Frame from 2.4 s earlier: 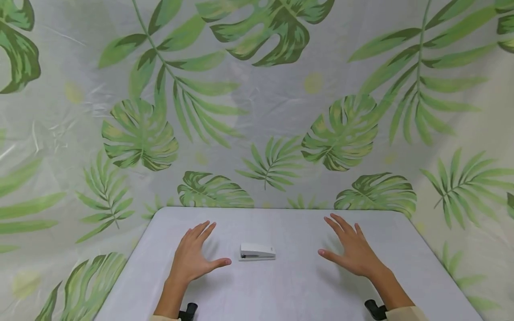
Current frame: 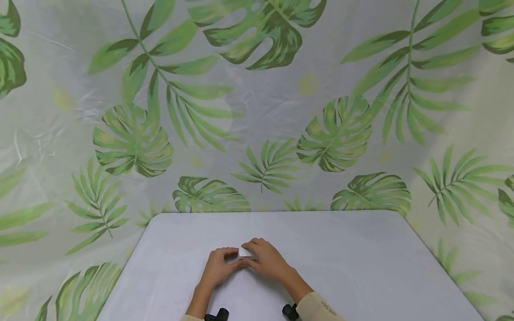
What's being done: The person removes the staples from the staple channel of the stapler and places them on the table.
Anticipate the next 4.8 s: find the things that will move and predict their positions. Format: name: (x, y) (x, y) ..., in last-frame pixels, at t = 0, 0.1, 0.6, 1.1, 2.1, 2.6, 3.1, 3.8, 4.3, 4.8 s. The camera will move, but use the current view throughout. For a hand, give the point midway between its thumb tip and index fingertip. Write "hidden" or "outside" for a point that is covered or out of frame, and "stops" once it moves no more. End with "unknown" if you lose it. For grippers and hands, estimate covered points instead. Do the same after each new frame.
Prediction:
white stapler: (247, 254) (246, 254) (245, 252) (255, 254) (264, 255) (268, 254) (272, 255) (273, 257) (272, 257) (264, 257)
right hand: (246, 251) (245, 251) (243, 249) (255, 238) (280, 235) (290, 237) (299, 240) (306, 247) (294, 243) (267, 251)

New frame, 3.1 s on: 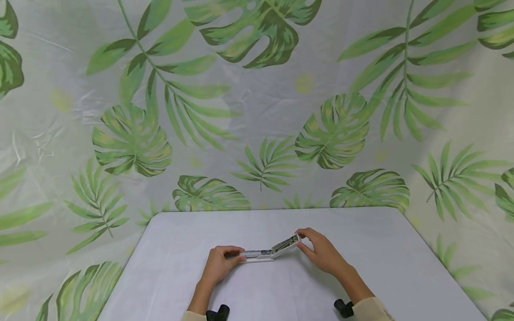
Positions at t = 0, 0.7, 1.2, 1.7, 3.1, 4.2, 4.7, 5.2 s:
silver staple strip: (255, 252) (255, 252) (255, 252) (255, 252) (255, 251) (259, 251) (267, 246) (274, 244)
right hand: (298, 238) (305, 245) (293, 241) (267, 248) (262, 250) (265, 249) (271, 245) (279, 243)

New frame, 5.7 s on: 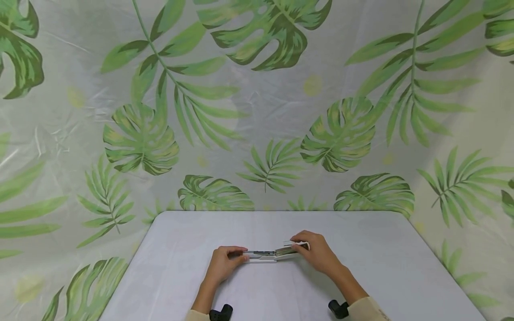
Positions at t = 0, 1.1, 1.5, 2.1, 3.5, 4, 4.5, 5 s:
silver staple strip: (289, 243) (315, 244) (322, 247) (323, 252) (320, 257) stops
right hand: (294, 242) (320, 243) (326, 245) (327, 250) (326, 256) (326, 255) (321, 238) (299, 232)

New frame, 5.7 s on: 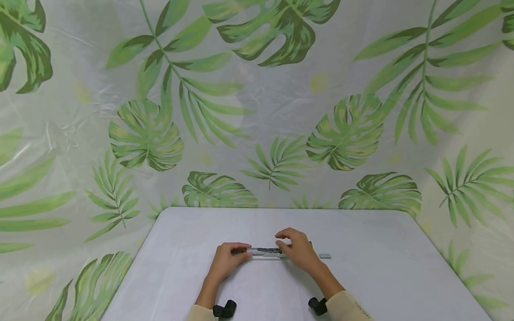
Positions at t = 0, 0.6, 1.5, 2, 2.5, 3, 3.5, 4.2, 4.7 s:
silver staple strip: hidden (252, 249) (253, 250) (253, 250) (253, 249) (253, 250) (253, 250) (266, 242) (285, 236)
right hand: (279, 239) (266, 247) (261, 251) (260, 250) (258, 249) (257, 249) (258, 247) (272, 241) (291, 235)

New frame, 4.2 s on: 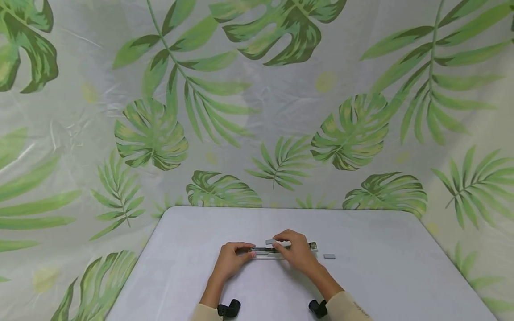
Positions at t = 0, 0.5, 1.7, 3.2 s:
silver staple strip: (271, 242) (289, 236) (336, 232) (344, 251)
right hand: (276, 241) (295, 235) (341, 231) (350, 248)

